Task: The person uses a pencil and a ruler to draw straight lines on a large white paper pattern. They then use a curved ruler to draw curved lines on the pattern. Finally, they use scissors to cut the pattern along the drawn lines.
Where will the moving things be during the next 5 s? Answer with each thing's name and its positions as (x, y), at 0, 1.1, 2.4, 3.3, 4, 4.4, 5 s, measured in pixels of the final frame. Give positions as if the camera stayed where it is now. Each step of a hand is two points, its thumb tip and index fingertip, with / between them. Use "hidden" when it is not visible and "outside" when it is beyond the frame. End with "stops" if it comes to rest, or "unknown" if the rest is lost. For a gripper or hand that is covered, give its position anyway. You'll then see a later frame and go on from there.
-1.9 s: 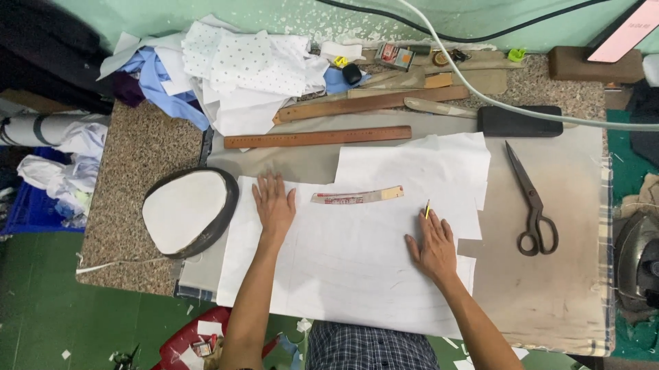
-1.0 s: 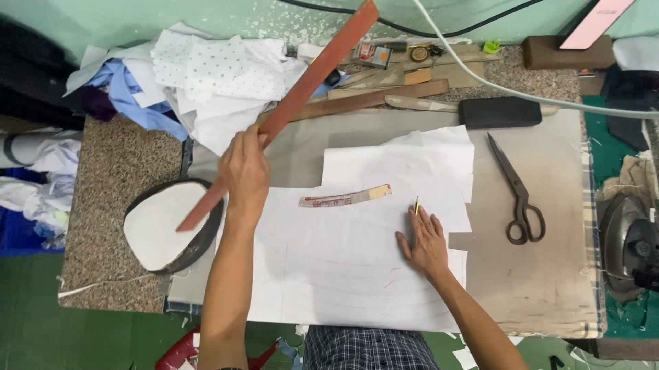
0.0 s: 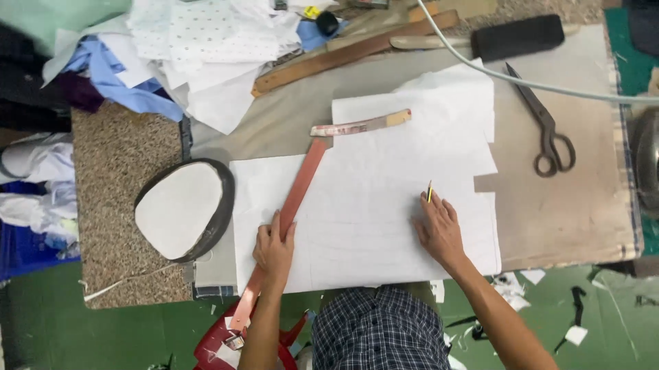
straight wooden ruler: (280, 230) (426, 208) (451, 198) (452, 198) (304, 253) (292, 216) (368, 204)
short yellow pencil: (429, 193) (541, 181) (488, 179) (471, 183) (517, 211) (483, 210) (476, 259)
left hand: (295, 225)/(279, 214) (436, 219)/(439, 221) (454, 201)/(450, 213) (455, 201)/(449, 211) (306, 264)/(306, 261) (298, 224)/(287, 211) (370, 208)/(380, 198)
right hand: (416, 220)/(421, 199) (536, 201)/(535, 189) (491, 181)/(489, 173) (474, 188)/(469, 185) (507, 228)/(515, 208) (444, 227)/(478, 208) (473, 261)/(476, 255)

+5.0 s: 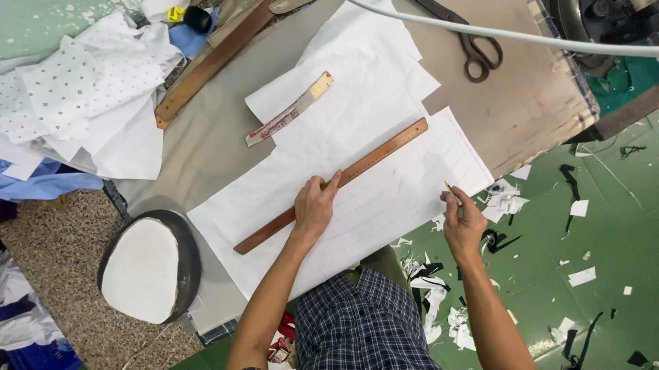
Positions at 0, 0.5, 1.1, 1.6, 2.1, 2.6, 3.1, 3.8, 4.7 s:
straight wooden ruler: (332, 185) (330, 180) (338, 175) (341, 174) (341, 175) (338, 176) (334, 179) (270, 257) (312, 157)
short yellow pencil: (452, 192) (402, 214) (308, 235) hidden hidden hidden (370, 232) (325, 217) (391, 198)
left hand: (333, 188)/(339, 174) (335, 183)/(339, 168) (337, 184)/(330, 174) (336, 185)/(329, 175) (338, 186)/(330, 176) (338, 185)/(329, 174) (338, 184)/(327, 178) (276, 259)/(262, 253) (317, 156)/(322, 143)
right hand: (450, 196)/(450, 188) (401, 219)/(401, 214) (312, 239)/(309, 235) (287, 240)/(294, 246) (288, 239)/(298, 248) (291, 254)/(291, 258) (377, 240)/(373, 232) (332, 218)/(325, 216) (400, 201)/(395, 197)

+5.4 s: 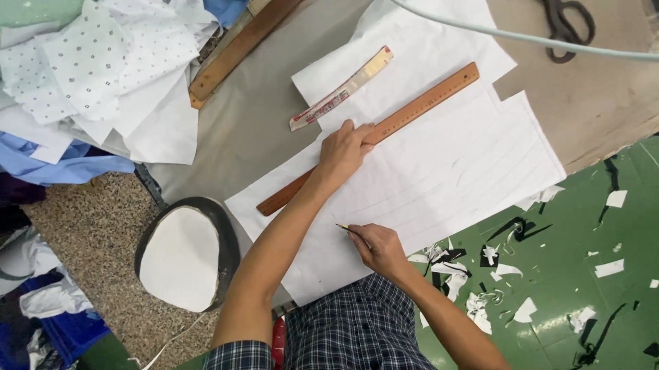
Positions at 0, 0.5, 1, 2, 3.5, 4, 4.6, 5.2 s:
straight wooden ruler: (370, 138) (377, 135) (376, 136) (313, 230) (314, 245) (254, 237) stops
small curved ruler template: (344, 91) (344, 91) (344, 91) (344, 91) (344, 91) (344, 91) (339, 92) (363, 159)
short yellow pencil: (345, 228) hidden hidden (344, 205) (353, 243) (496, 171) (551, 115) (495, 125)
left hand: (368, 147)/(370, 132) (371, 150)/(361, 136) (370, 150)/(360, 136) (313, 236)/(305, 228) (311, 245)/(307, 238) (325, 168)/(330, 158) (322, 114)/(326, 99) (343, 186)/(320, 178)
right hand: (352, 233)/(347, 228) (317, 213)/(317, 216) (314, 210)/(321, 217) (352, 208)/(346, 203) (359, 247)/(351, 245) (496, 196)/(493, 179) (555, 135)/(547, 123) (496, 150)/(492, 132)

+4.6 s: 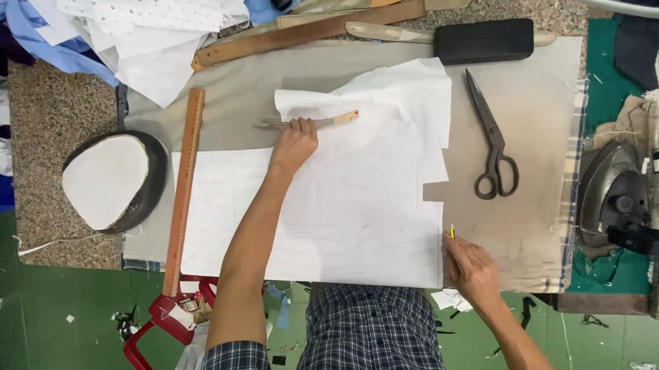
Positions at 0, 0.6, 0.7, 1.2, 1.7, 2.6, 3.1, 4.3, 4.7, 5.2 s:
small curved ruler template: (312, 123) (279, 182) (279, 182) (279, 182) (281, 188) (330, 234) (335, 229) (346, 226) (342, 229) (354, 220)
short yellow pencil: (452, 233) (410, 217) (406, 210) (392, 224) (448, 194) (449, 186) (450, 185) (408, 212) (409, 212) (442, 201)
large white pattern sheet: (324, 190) (324, 190) (324, 190) (320, 203) (312, 200) (316, 195) stops
left hand: (293, 132)/(302, 123) (269, 195)/(256, 179) (249, 201)/(235, 188) (223, 225)/(204, 208) (301, 220)/(300, 198) (376, 251)/(366, 218) (356, 267)/(342, 238) (380, 246)/(365, 220) stops
right hand: (448, 250)/(445, 237) (404, 237)/(403, 220) (401, 231)/(397, 215) (378, 247)/(382, 227) (430, 214)/(439, 194) (432, 203)/(441, 185) (435, 205)/(444, 184) (402, 235)/(401, 217) (402, 236)/(401, 217) (434, 219)/(432, 202)

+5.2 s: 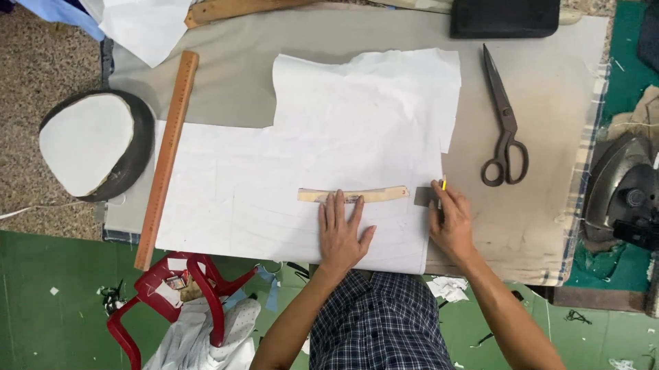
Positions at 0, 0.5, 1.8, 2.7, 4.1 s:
short yellow pencil: (444, 185) (418, 189) (444, 185) (419, 188) (422, 184)
right hand: (434, 204)/(434, 185) (417, 207)/(410, 192) (436, 201)/(435, 186) (419, 208)/(411, 194) (419, 199)/(413, 187)

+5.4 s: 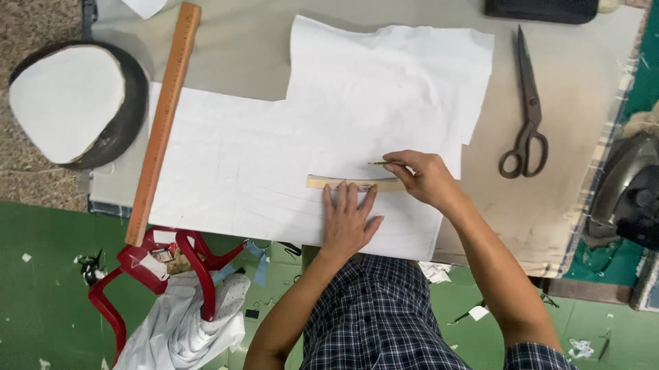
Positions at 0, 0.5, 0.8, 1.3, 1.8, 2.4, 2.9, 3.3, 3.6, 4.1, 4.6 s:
short yellow pencil: (381, 162) (317, 172) (315, 176) (473, 170) (429, 177) (425, 182) (412, 210) (320, 201) (349, 200) (396, 199) (440, 198)
left hand: (381, 215)/(375, 187) (382, 218)/(372, 195) (381, 218)/(373, 196) (379, 216)/(375, 187) (378, 212)/(383, 186) (375, 210)/(383, 187) (347, 189)/(379, 180) (334, 179)/(381, 184) (340, 182)/(381, 183) (340, 179)/(383, 183) (318, 196)/(329, 183)
right hand: (390, 164)/(385, 158) (321, 173)/(318, 171) (324, 174)/(323, 177) (504, 182)/(477, 172) (445, 188)/(433, 181) (434, 192)/(427, 192) (424, 220)/(417, 217) (319, 201)/(317, 199) (317, 197)/(316, 199) (482, 186)/(474, 196) (438, 211)/(437, 205)

